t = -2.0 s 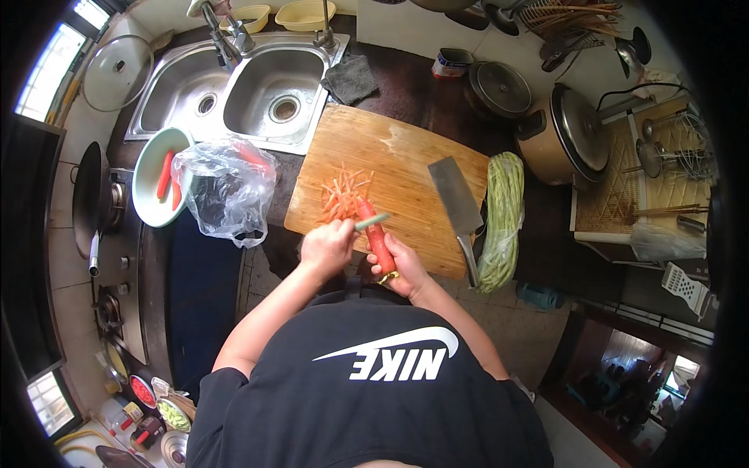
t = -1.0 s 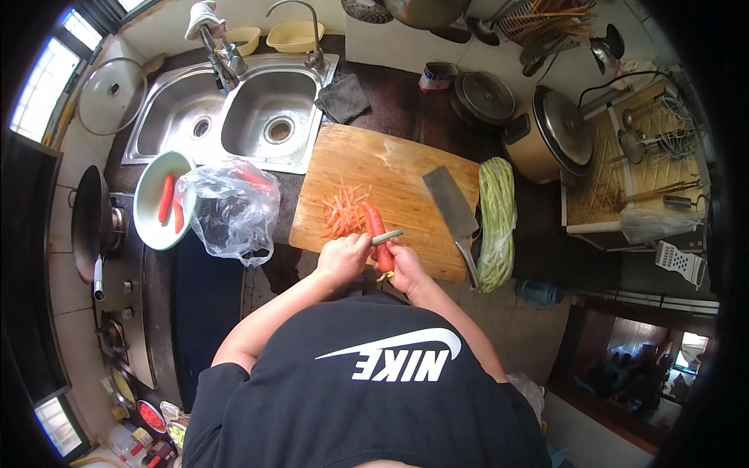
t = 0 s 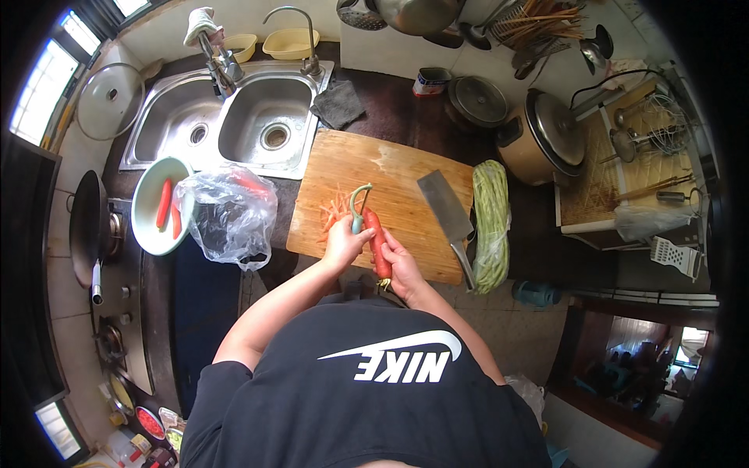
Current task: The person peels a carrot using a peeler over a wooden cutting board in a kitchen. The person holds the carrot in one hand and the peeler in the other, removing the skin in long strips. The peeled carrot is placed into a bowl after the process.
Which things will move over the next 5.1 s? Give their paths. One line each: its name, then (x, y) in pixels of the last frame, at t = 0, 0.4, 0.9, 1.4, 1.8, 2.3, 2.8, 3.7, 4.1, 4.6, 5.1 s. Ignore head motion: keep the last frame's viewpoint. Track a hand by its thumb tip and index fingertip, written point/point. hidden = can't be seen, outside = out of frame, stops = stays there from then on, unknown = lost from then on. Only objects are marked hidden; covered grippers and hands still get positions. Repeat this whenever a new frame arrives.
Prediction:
pale green peeler: (357, 207) (339, 196) (344, 201) (357, 214) (376, 229) (343, 204) (361, 211) (348, 207) (338, 189) (385, 234) (357, 210)
left hand: (372, 230)/(363, 224) (354, 215)/(348, 213) (354, 220)/(347, 217) (356, 232)/(349, 225) (365, 237)/(355, 235) (338, 218)/(332, 209) (357, 229)/(352, 219) (360, 222)/(345, 218) (353, 204)/(347, 208) (373, 246)/(368, 241) (349, 221)/(341, 220)
right hand: (384, 243)/(380, 228) (389, 245)/(383, 231) (385, 243)/(378, 229) (394, 236)/(380, 227) (395, 238)/(380, 232) (399, 242)/(382, 235) (395, 239)/(386, 229) (394, 242)/(383, 231) stops

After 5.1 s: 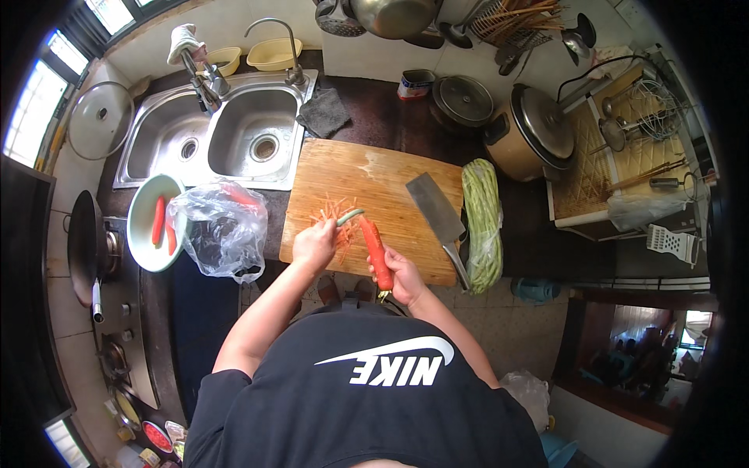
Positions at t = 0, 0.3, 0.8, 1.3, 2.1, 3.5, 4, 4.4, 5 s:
pale green peeler: (346, 218) (332, 213) (341, 204) (326, 202) (350, 225) (366, 253) (329, 214) (327, 202) (369, 253)
left hand: (339, 230)/(331, 229) (337, 226)/(330, 223) (358, 228)/(354, 228) (336, 223)/(330, 225) (341, 239)/(332, 238) (353, 262)/(346, 260) (326, 228)/(315, 229) (339, 220)/(333, 221) (352, 262)/(347, 258)
right hand: (387, 251)/(373, 244) (381, 254)/(373, 239) (374, 256)/(369, 236) stops

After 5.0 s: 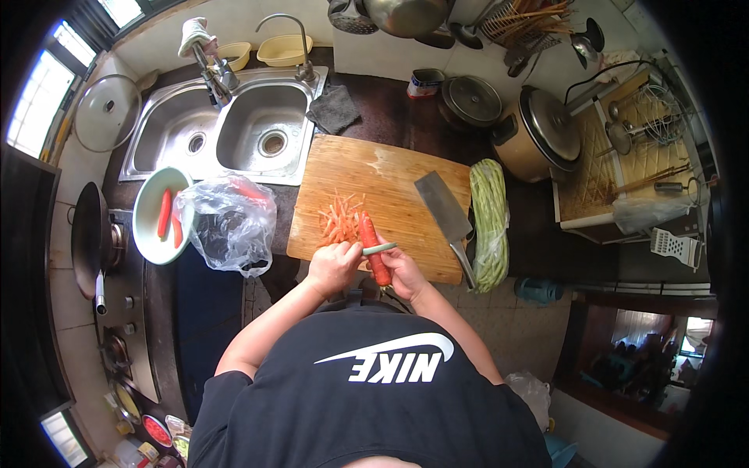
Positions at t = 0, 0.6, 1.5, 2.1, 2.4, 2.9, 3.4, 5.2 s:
orange carrot: (373, 252) (372, 255) (376, 249) (373, 251) (371, 253) (375, 247) (377, 236) (378, 250)
pale green peeler: (377, 249) (336, 215) (370, 243) (358, 225) (335, 211) (352, 209) (357, 208) (330, 207)
left hand: (360, 258)/(355, 253) (332, 230)/(323, 224) (357, 256)/(351, 250) (348, 236)/(339, 235) (330, 223)/(319, 224) (364, 227)/(357, 228) (355, 230)/(346, 226) (342, 228)/(335, 228)
right hand: (380, 253)/(372, 233) (382, 257)/(371, 239) (380, 254)/(371, 237) (381, 252)/(367, 239) (381, 257)/(365, 243) (377, 254)/(372, 230) (385, 235)/(375, 218) (382, 254)/(378, 233)

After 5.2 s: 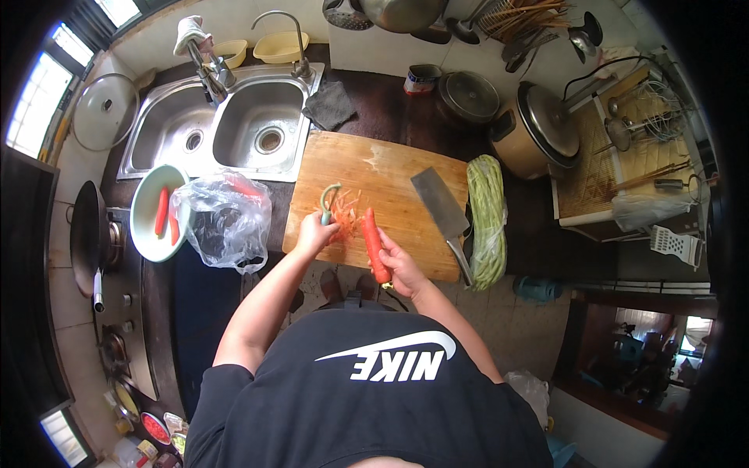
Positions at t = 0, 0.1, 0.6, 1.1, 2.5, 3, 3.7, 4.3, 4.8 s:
pale green peeler: (326, 204) (324, 207) (364, 235) (336, 208) (335, 212) (376, 251) (333, 206) (323, 199) (373, 247)
left hand: (338, 224)/(331, 225) (339, 225)/(326, 224) (352, 247)/(347, 242) (352, 224)/(348, 223) (332, 227)/(320, 228) (364, 261)/(354, 259) (330, 222)/(320, 221) (336, 217)/(331, 216) (362, 257)/(357, 251)

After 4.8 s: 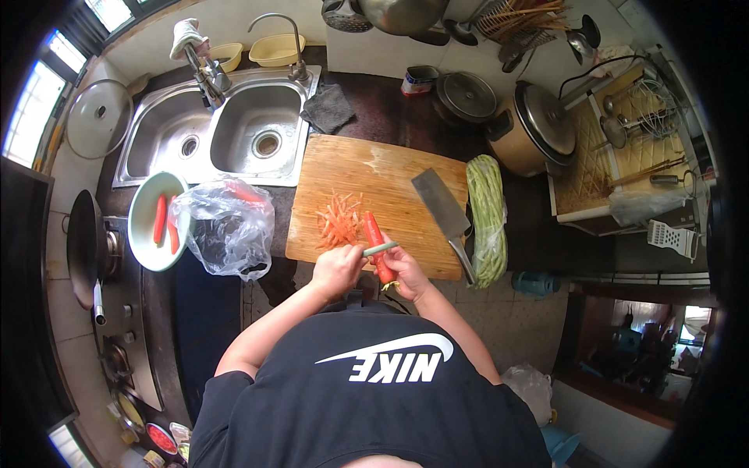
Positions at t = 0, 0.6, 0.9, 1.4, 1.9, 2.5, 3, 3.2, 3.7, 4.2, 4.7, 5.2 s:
pale green peeler: (377, 249) (338, 210) (348, 214) (363, 228) (339, 206) (336, 205) (348, 209) (354, 214) (352, 222) (359, 220) (368, 225) (368, 224)
left hand: (366, 260)/(361, 255) (337, 227)/(328, 222) (368, 236)/(361, 232) (358, 246)/(350, 240) (333, 222)/(325, 220) (340, 223)/(336, 223) (364, 230)/(361, 228) (352, 236)/(346, 232) (350, 238)/(342, 240) (366, 238)/(361, 234) (356, 241)/(350, 240) (359, 241)/(354, 238)
right hand: (383, 255)/(378, 233) (382, 265)/(373, 240) (378, 259)/(375, 232) (379, 259)/(376, 231) (380, 270)/(375, 241) (380, 269)/(380, 232) (372, 258)/(373, 233) (377, 250)/(386, 232) (382, 249)/(390, 230) (372, 250)/(378, 237) (377, 253)/(389, 245) (376, 252)/(385, 240)

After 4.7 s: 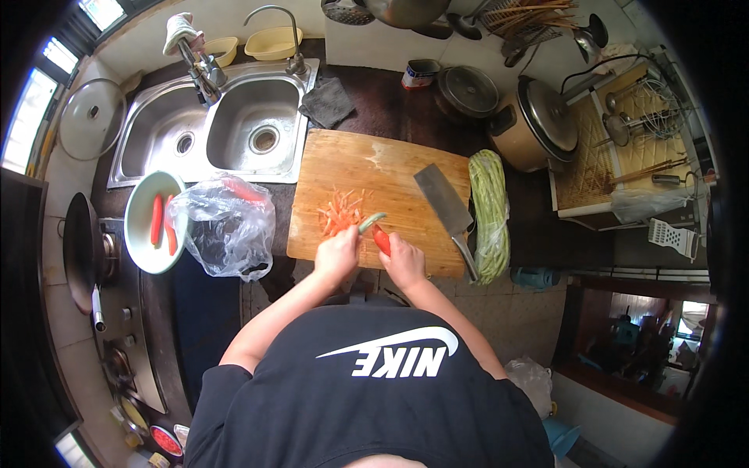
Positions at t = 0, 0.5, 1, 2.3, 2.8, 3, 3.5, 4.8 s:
pale green peeler: (370, 222) (371, 222) (350, 216) (351, 214) (354, 217) (361, 217) (351, 217) (346, 215)
left hand: (359, 239)/(352, 238) (362, 240)/(356, 237) (345, 234)/(338, 233) (345, 231)/(340, 230) (347, 233)/(340, 232) (354, 234)/(349, 233) (343, 233)/(337, 233) (341, 228)/(339, 231)
right hand: (380, 251)/(391, 242) (379, 250)/(387, 237) (382, 253)/(387, 239) (378, 252)/(385, 239) (375, 250)/(377, 248) (376, 248)/(378, 248) (383, 251)/(389, 239) (393, 242)/(394, 222)

